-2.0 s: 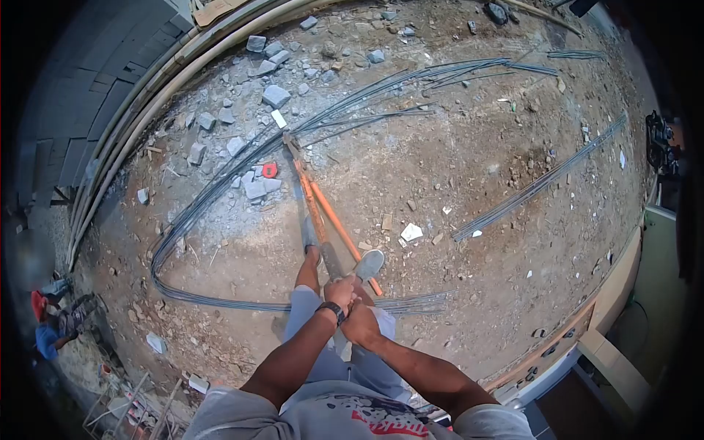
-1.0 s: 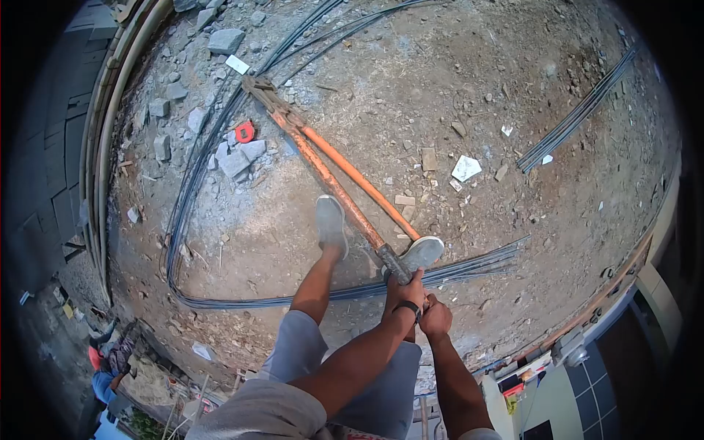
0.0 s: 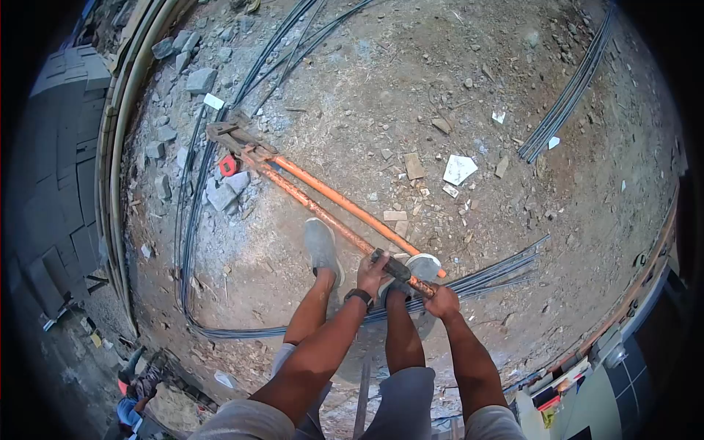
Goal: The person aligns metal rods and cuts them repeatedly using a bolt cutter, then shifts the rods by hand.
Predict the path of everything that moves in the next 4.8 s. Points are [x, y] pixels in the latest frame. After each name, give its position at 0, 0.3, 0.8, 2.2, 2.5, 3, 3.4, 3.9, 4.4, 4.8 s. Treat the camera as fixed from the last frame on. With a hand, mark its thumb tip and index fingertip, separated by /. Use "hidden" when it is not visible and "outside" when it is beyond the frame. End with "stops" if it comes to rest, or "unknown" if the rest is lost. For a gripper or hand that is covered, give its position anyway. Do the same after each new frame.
orange bolt cutter: [313, 201] [296, 192] [295, 201] [296, 297] [352, 336] [293, 439] [209, 437] outside outside outside
left hand: [384, 252]/[385, 257] [342, 230]/[347, 232] [284, 239]/[284, 232] [320, 320]/[322, 336] [378, 359]/[383, 372] outside outside/[189, 433] outside unknown
right hand: [420, 298]/[426, 290] [382, 291]/[404, 280] [352, 256]/[362, 230] [361, 363]/[401, 357] [408, 404]/[441, 401] outside [223, 422]/[262, 425] [171, 409]/[195, 411] [137, 413]/[163, 413] [134, 396]/[141, 401]

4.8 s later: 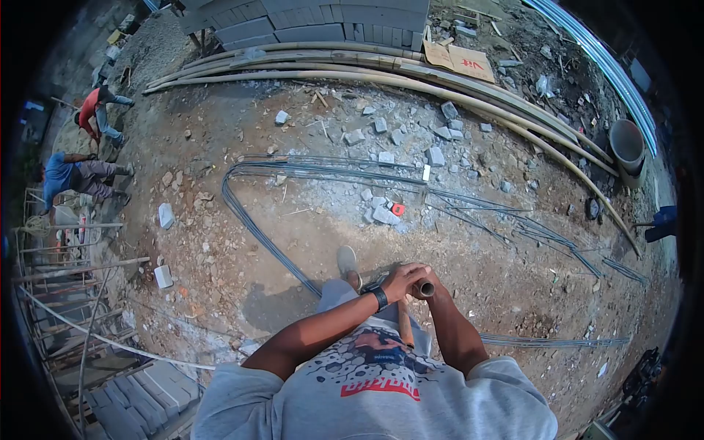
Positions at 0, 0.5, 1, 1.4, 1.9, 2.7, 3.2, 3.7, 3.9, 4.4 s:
orange bolt cutter: [407, 299] [400, 293] [370, 287] [337, 281] [299, 238] [267, 166] [245, 163] [259, 191] [250, 186] [262, 209]
left hand: [424, 275]/[428, 272] [379, 293]/[375, 288] [345, 299]/[345, 289] [278, 284]/[280, 281] [290, 269]/[299, 265] [250, 193]/[263, 194] [215, 173]/[232, 177] [223, 163]/[231, 170] [224, 164]/[232, 173] [227, 190]/[234, 194]
right hand: [411, 270]/[405, 271] [401, 268]/[400, 279] [379, 277]/[381, 281] [348, 267]/[352, 274] [299, 224]/[307, 229] [264, 155]/[269, 161] [244, 162]/[246, 168] [254, 185]/[262, 188] [244, 180]/[250, 184] [244, 201]/[250, 209]

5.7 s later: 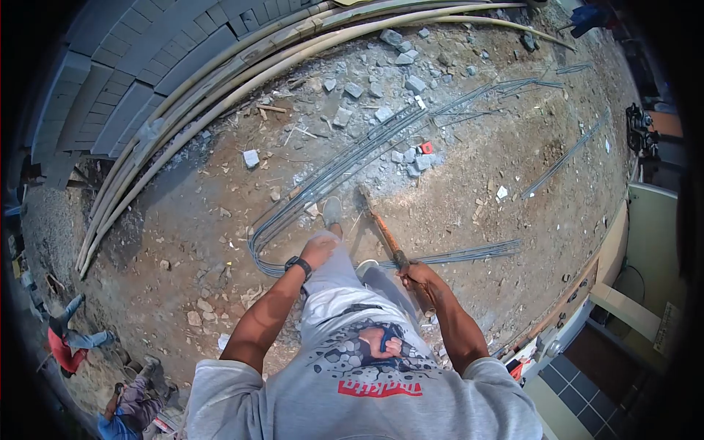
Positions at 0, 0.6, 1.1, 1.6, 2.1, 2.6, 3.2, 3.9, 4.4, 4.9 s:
orange bolt cutter: [391, 242] [375, 222] [374, 220] [400, 238] [406, 240] [402, 230] [426, 238] [397, 206] [376, 205] [378, 207]
left hand: [336, 242]/[334, 242] [360, 227]/[358, 229] [394, 238]/[389, 235] [403, 253]/[395, 247] [430, 271]/[407, 257] [430, 283]/[409, 256] [438, 277]/[429, 266] [379, 228]/[372, 227] [341, 191]/[336, 187] [341, 180]/[339, 178]
right hand: [398, 274]/[402, 275] [391, 256]/[394, 254] [397, 253]/[400, 253] [409, 252]/[411, 262] [402, 246]/[398, 252] [403, 255]/[399, 260] [422, 246]/[415, 254] [429, 246]/[425, 251] [412, 234]/[413, 245] [416, 229]/[419, 239]

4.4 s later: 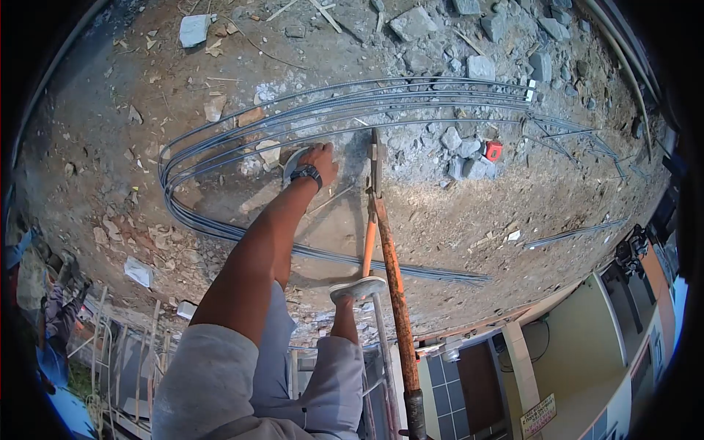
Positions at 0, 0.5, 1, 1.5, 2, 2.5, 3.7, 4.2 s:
orange bolt cutter: [388, 264] [386, 243] [387, 249] [397, 264] [383, 266] [406, 318] [392, 321] [397, 285]
long bent metal rod: [308, 136] [318, 134] [320, 143] [321, 145] [329, 151] [380, 218] hidden hidden
left hand: [335, 164]/[329, 147] [344, 133]/[343, 125] [343, 148]/[345, 133] [345, 160]/[346, 140] [345, 166]/[345, 137] [410, 391]/[401, 383] [372, 358]/[371, 363] [388, 321]/[381, 318]
right hand: [420, 430]/[411, 432] [429, 402]/[422, 408] [429, 408]/[423, 415] outside [391, 413]/[402, 413] [389, 428]/[396, 422] [371, 376]/[371, 372] [398, 342]/[398, 339]

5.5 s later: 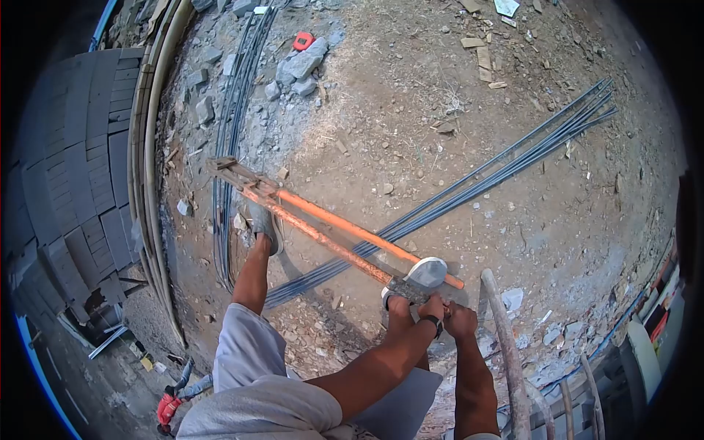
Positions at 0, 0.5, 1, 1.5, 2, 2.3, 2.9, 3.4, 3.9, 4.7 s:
orange bolt cutter: [324, 231] [317, 224] [249, 228] [153, 209] [183, 208] [168, 204] [181, 195] [183, 189] [188, 187] [178, 185]
left hand: [442, 283]/[442, 288] [376, 252]/[378, 257] [273, 263]/[277, 272] [171, 203]/[171, 213] [157, 222]/[163, 233] [161, 209]/[166, 219] [228, 175]/[223, 169] [237, 164]/[237, 157] [236, 162]/[236, 155] [232, 166]/[233, 158]
right hand: [444, 308]/[449, 308] [443, 313]/[450, 308] [316, 434]/[333, 431] [68, 292]/[83, 305] [119, 299]/[125, 285] [117, 281]/[125, 266] [122, 235]/[138, 251] [120, 232]/[135, 248] [120, 234]/[130, 247] [117, 221]/[118, 233]

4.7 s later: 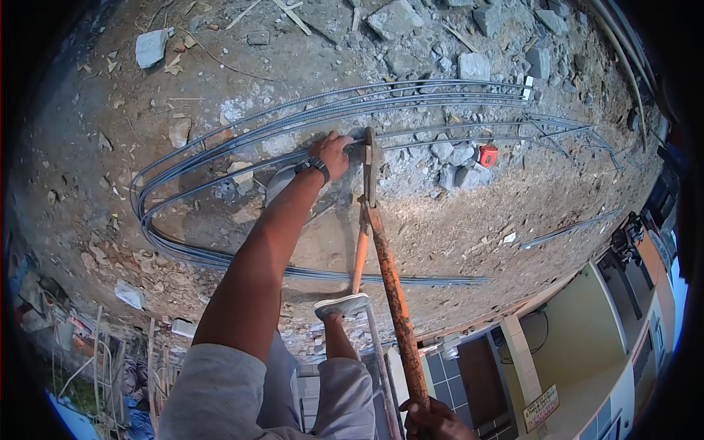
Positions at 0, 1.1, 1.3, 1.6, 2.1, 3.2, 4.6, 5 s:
orange bolt cutter: [383, 264] [421, 354] [408, 340] [411, 328] [405, 345] [368, 292] [479, 435] [429, 269]
long bent metal rod: [317, 150] [295, 157] stops
left hand: [344, 156]/[349, 140] [416, 371]/[410, 375] [401, 359]/[397, 362] [405, 346]/[403, 351] [391, 358]/[387, 364] [370, 322]/[368, 324] [375, 239]/[357, 227] [325, 133]/[325, 116]
right hand: [415, 406]/[408, 412] [402, 408]/[402, 399] [393, 391]/[393, 383] [397, 379]/[399, 369] [391, 390]/[389, 385] [361, 341]/[364, 337] outside [545, 409]/[542, 385]

